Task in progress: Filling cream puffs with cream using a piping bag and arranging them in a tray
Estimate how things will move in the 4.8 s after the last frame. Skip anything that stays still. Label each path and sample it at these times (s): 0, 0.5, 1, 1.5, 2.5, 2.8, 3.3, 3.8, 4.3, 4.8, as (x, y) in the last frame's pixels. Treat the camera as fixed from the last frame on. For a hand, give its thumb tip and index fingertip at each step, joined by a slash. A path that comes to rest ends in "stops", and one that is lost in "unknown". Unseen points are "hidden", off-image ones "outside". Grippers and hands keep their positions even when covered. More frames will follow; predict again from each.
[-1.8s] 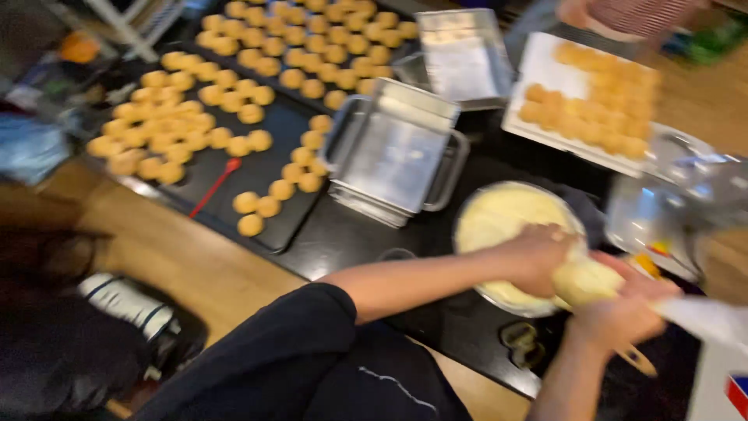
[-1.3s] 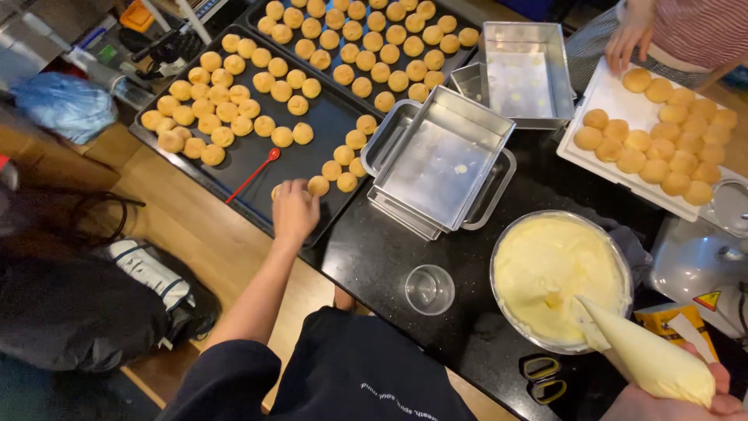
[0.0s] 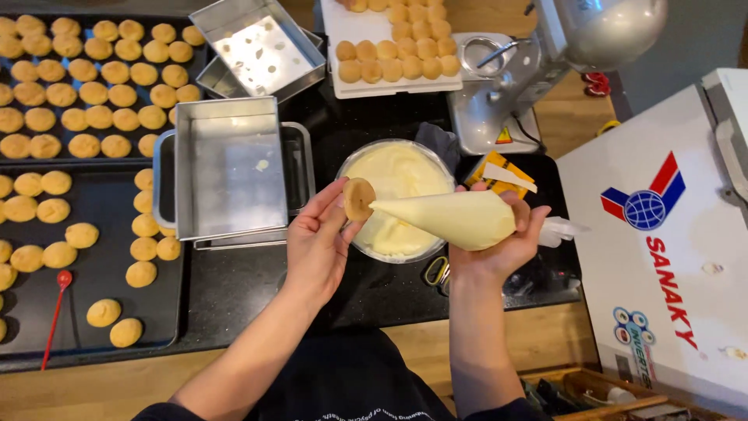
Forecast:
piping bag of cream: (462, 219) (467, 223) (468, 227) (467, 228) (470, 234) (467, 241) (473, 250) (500, 265) (501, 263) (495, 259)
golden cream puff: (359, 199) (367, 205) (369, 209) (370, 212) (378, 216) (380, 222) (385, 226) (393, 253) (358, 237) (396, 252)
left hand: (346, 201)/(344, 182) (374, 225)/(356, 188) (377, 227)/(361, 194) (377, 230)/(362, 197) (386, 239)/(368, 203) (389, 240)/(375, 205) (398, 248)/(389, 212) (384, 265)/(400, 247) (367, 246)/(370, 223) (394, 267)/(407, 245)
right hand: (549, 211)/(515, 232) (565, 209)/(521, 235) (559, 206)/(521, 234) (558, 204)/(521, 235) (554, 221)/(521, 241) (547, 232)/(516, 249) (558, 243)/(525, 262) (584, 266)/(551, 282) (586, 261)/(554, 281) (579, 254)/(546, 275)

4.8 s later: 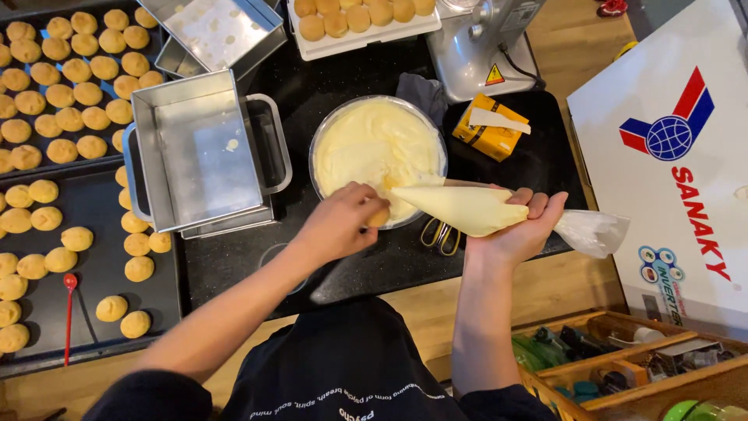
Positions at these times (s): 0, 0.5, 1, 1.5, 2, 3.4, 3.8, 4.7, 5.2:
piping bag of cream: (475, 209) (485, 216) (474, 211) (444, 207) (434, 247) (472, 245) (483, 223) (447, 168) (420, 175)
golden cream puff: (376, 215) (373, 206) (367, 190) (360, 183) (349, 161) (256, 159) (148, 146) outside outside
left hand: (374, 231)/(385, 206) (384, 252)/(390, 243) (327, 194)/(332, 175) (336, 196)/(337, 175) (313, 184)/(322, 169) (245, 176)/(278, 184) (226, 147)/(211, 134) (137, 274)/(118, 269) (148, 262)/(146, 261)
right hand: (565, 193)/(531, 220) (574, 203)/(541, 228) (559, 196)/(528, 223) (534, 196)/(492, 221) (466, 254)/(439, 267) (550, 262)/(509, 266) (578, 234)/(532, 253) (536, 179)/(510, 203) (484, 136)/(464, 179)

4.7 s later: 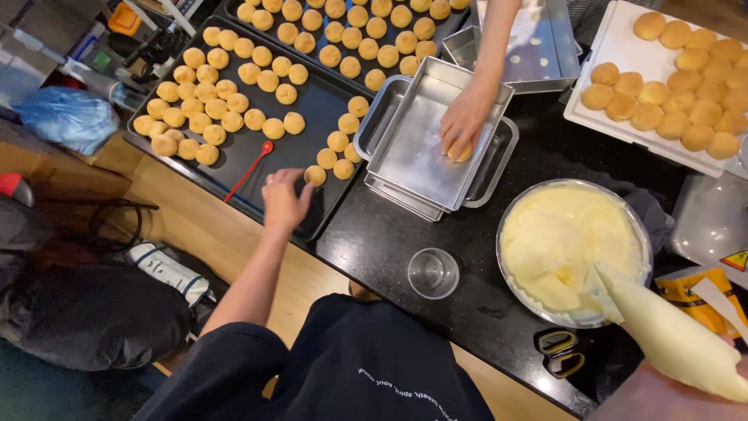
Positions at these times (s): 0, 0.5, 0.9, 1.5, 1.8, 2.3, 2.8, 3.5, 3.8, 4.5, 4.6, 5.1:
piping bag of cream: (678, 341) (644, 324) (621, 313) (631, 327) (648, 342) (648, 347) (652, 351) (655, 347) (649, 344) (635, 341) (628, 342) (643, 372)
golden cream puff: (314, 175) (313, 175) (377, 179) (535, 252) (539, 262) (538, 271) (545, 275) (553, 278) (551, 278) (558, 280) (559, 282) (561, 287)
left hand: (312, 186)/(304, 173) (316, 179)/(315, 177) (372, 178)/(372, 171) (513, 251)/(524, 220) (519, 267)/(529, 235) (524, 276)/(531, 247) (529, 279)/(534, 250) (534, 279)/(537, 251) (531, 278)/(535, 251) (536, 292)/(537, 247) (536, 293)/(538, 248) (528, 292)/(537, 256)
right hand: outside outside/(702, 373) outside/(691, 361) outside/(710, 389) outside/(735, 407) outside/(738, 403) outside/(739, 408) outside/(734, 400) outside/(726, 394) outside/(710, 388) outside/(699, 387) outside

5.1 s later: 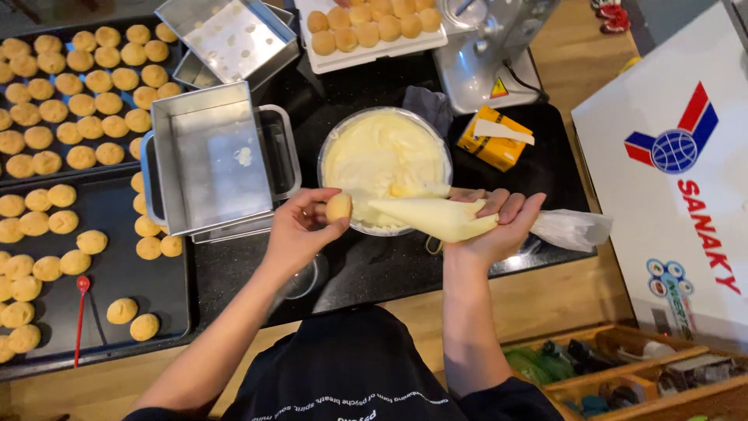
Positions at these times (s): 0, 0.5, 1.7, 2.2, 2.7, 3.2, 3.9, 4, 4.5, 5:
piping bag of cream: (448, 219) (489, 232) (504, 223) (473, 193) (447, 168) (384, 181) (384, 193) (382, 195) (388, 199) (390, 198)
golden cream puff: (339, 208) (357, 204) (234, 151) (164, 148) (164, 148) hidden hidden hidden hidden hidden
golden cream puff: (122, 311) (122, 311) (122, 311) (122, 311) (127, 306) (181, 233) (274, 204) (277, 205) (286, 208) (292, 207)
left hand: (348, 225)/(336, 194) (359, 212)/(357, 188) (252, 160)/(240, 142) (131, 220)/(124, 219) (133, 300)/(128, 298) (173, 232)/(160, 226) (268, 220)/(263, 187) (273, 221)/(267, 189) (293, 220)/(281, 187) (301, 220)/(291, 188)
right hand: (544, 195)/(505, 224) (584, 223)/(543, 246) (597, 216)/(557, 238) unknown

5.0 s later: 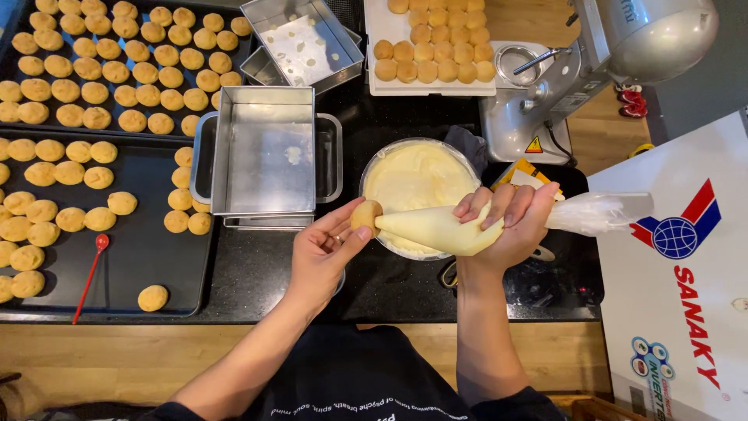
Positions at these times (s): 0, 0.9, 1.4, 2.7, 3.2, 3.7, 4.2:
piping bag of cream: (456, 229) (462, 240) (502, 266) (512, 268) (436, 192) (436, 189) (461, 201)
golden cream puff: (366, 218) (378, 226) (402, 233) (277, 162) (304, 169) stops
left hand: (369, 231)/(362, 199) (382, 248)/(370, 207) (404, 248)/(402, 217) (286, 169)/(276, 148) (470, 220)/(460, 156) (469, 139)/(498, 175) (490, 180)/(504, 204)
right hand: (554, 194)/(510, 227) (557, 212)/(519, 237) (602, 267)/(561, 281) (608, 262)/(568, 279) (435, 169)/(437, 171) (445, 161)/(427, 174) (447, 189)/(457, 178)

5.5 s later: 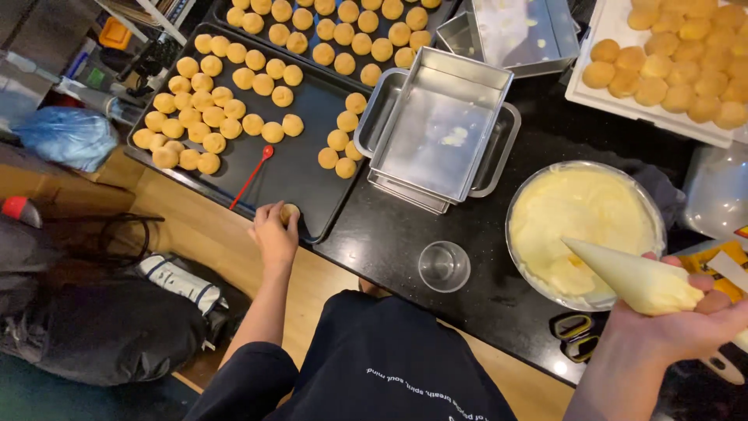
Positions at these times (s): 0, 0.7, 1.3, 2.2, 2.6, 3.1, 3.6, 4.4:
piping bag of cream: (645, 282) (620, 250) (640, 262) (637, 270) (637, 272) (633, 276) (634, 284) (669, 359)
golden cream puff: (286, 214) (439, 184) (566, 218) (574, 232) (577, 236) (575, 237) (582, 241) (628, 293)
left hand: (294, 216)/(284, 203) (424, 184)/(418, 167) (525, 228)/(526, 188) (543, 244)/(539, 201) (545, 247)/(541, 205) (544, 249)/(538, 205) (550, 259)/(548, 209) (567, 291)/(596, 263)
right hand: outside/(704, 294) outside/(684, 260) outside/(710, 305) outside/(711, 311) outside/(708, 311) outside/(707, 311) outside/(697, 318) outside/(715, 407)

